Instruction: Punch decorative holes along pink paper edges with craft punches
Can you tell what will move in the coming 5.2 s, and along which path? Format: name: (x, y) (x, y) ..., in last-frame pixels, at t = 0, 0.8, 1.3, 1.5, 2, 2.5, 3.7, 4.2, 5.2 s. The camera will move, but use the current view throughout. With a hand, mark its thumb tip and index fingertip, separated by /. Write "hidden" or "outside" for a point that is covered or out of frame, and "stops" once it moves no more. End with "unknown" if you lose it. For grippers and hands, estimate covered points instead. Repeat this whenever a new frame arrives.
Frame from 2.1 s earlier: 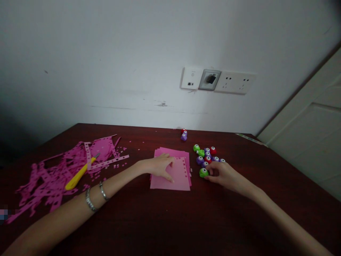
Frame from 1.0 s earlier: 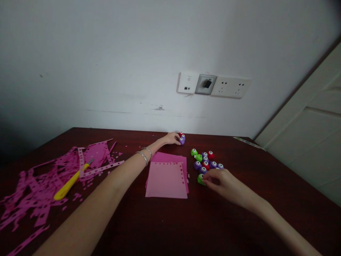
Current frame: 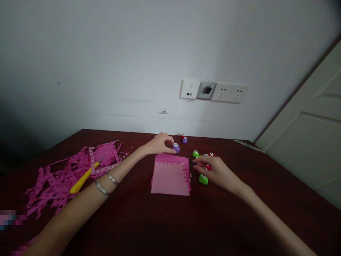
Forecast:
light pink paper sheet: (170, 178) (170, 178) (170, 178) (170, 178) (171, 178) (170, 174) (172, 169) (172, 169) (169, 177)
purple craft punch: (176, 148) (180, 173) (191, 173) (192, 176) (193, 176) (195, 173) (194, 175) (192, 177) (186, 182)
left hand: (176, 153)/(174, 147) (180, 181)/(179, 172) (169, 169)/(166, 163) (162, 169)/(160, 163) (162, 169)/(160, 163) (163, 162)/(158, 163) (163, 159)/(160, 161) (163, 160)/(160, 161) (163, 166)/(157, 162)
right hand: (196, 167)/(192, 165) (184, 180)/(182, 176) (194, 182)/(193, 177) (196, 183)/(195, 179) (196, 182)/(196, 179) (199, 179)/(199, 176) (198, 181)/(197, 178) (196, 183)/(194, 179) (188, 188)/(187, 184)

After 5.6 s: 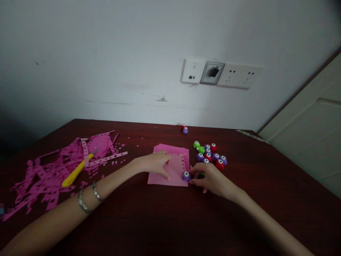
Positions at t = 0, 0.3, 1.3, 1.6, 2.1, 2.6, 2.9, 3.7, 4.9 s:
purple craft punch: (186, 176) (186, 176) (186, 177) (185, 178) (186, 179) (185, 178) (186, 178) (193, 175) (200, 172)
left hand: (170, 179)/(169, 166) (170, 180)/(169, 166) (183, 164)/(174, 172) (192, 173)/(179, 179) (193, 177)/(181, 180) (188, 170)/(180, 172) (177, 171)/(172, 163) (167, 177)/(168, 166) (177, 131)/(178, 130)
right hand: (189, 181)/(187, 177) (189, 181)/(187, 177) (185, 171)/(196, 188) (184, 172)/(195, 188) (181, 172)/(193, 189) (183, 171)/(197, 186) (189, 171)/(196, 177) (197, 179)/(190, 171) (205, 167)/(201, 169)

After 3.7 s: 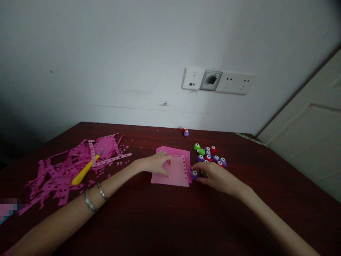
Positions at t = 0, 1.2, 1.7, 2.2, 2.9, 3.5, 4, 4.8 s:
purple craft punch: (194, 175) (202, 169) stops
purple craft punch: (186, 133) (186, 133) (187, 132) (187, 131) (181, 162) (184, 164) (191, 169) (196, 172)
left hand: (170, 177)/(170, 166) (178, 134)/(179, 132) (187, 137)/(186, 134) (187, 136)/(187, 134) (179, 165)/(180, 160) (181, 168)/(182, 162) (164, 158)/(165, 157) (161, 161)/(160, 154)
right hand: (198, 178)/(191, 171) (205, 167)/(202, 168) (205, 168)/(201, 170) (205, 166)/(201, 168) (190, 167)/(185, 167) (182, 165)/(181, 167) (191, 174)/(189, 171) (199, 177)/(195, 173)

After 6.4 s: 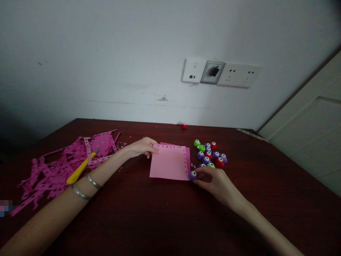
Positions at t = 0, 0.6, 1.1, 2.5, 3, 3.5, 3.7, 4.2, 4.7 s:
light pink paper sheet: (170, 162) (170, 163) (170, 163) (168, 169) stops
left hand: (161, 153)/(160, 153) (161, 154)/(160, 153) (161, 153)/(161, 153) (171, 153)/(170, 155) (183, 158)/(177, 166) (197, 173)/(184, 178) (197, 178)/(184, 185) (195, 175)/(181, 182) (192, 177)/(181, 181)
right hand: (196, 180)/(193, 176) (196, 181)/(191, 175) (195, 181)/(190, 174) (195, 168)/(196, 170) (188, 168)/(198, 182) (186, 170)/(197, 184) (186, 170)/(195, 185) (182, 170)/(195, 184) (182, 171)/(195, 184)

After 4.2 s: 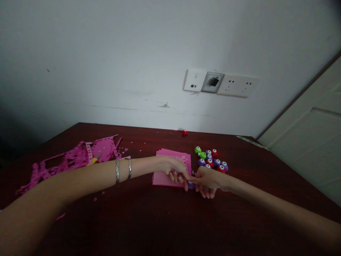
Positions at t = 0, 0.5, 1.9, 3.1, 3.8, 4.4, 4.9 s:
light pink paper sheet: (165, 178) (165, 178) (171, 174) (172, 173) (171, 171) (171, 171) hidden
purple craft punch: (191, 185) (191, 185) (192, 184) (230, 161) stops
left hand: (197, 183)/(183, 190) (194, 185)/(183, 189) (170, 178)/(171, 172) (171, 178)/(170, 171) (161, 151)/(161, 151) (158, 150)/(159, 152) unknown
right hand: (184, 178)/(197, 193) (184, 179)/(197, 193) (194, 188)/(191, 183) (229, 163)/(230, 162) (216, 163)/(211, 162) (198, 143)/(195, 143) (192, 136)/(192, 138)

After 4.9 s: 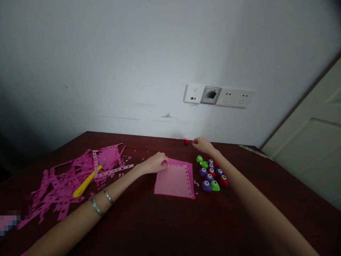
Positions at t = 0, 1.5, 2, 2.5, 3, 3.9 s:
light pink paper sheet: hidden (178, 191) (177, 192) (170, 188) (171, 185) (172, 185)
red craft punch: (186, 142) (191, 140) (196, 143) (194, 166) (194, 169) (191, 171)
right hand: (194, 145)/(194, 147) (191, 143)/(191, 141) (196, 147)/(196, 145) (196, 170)/(195, 167) (196, 174)/(193, 170) (192, 176)/(192, 172)

